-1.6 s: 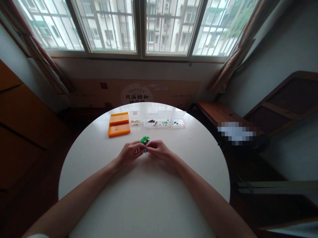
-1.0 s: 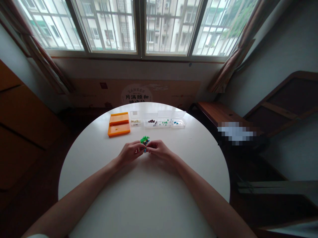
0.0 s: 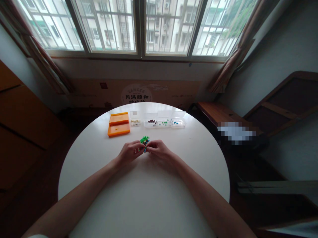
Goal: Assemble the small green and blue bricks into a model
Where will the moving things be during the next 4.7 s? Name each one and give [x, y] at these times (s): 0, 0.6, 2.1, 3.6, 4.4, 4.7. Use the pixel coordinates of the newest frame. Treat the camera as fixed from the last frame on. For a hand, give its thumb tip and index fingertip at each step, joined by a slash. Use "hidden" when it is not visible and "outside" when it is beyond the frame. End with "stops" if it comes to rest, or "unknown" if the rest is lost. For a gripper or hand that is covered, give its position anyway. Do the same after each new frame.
right hand: [146, 149]/[145, 150] [146, 149]/[145, 148] [146, 148]/[145, 148] [168, 120]/[170, 122] [158, 132]/[160, 138] [154, 135]/[149, 134]

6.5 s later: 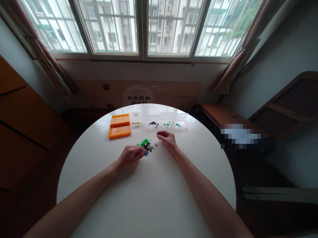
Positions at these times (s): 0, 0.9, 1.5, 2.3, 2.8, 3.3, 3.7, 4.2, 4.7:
left hand: [145, 152]/[144, 154] [143, 149]/[144, 147] stops
right hand: [157, 136]/[157, 133] [144, 145]/[144, 142] [144, 148]/[144, 146] [145, 149]/[145, 147] stops

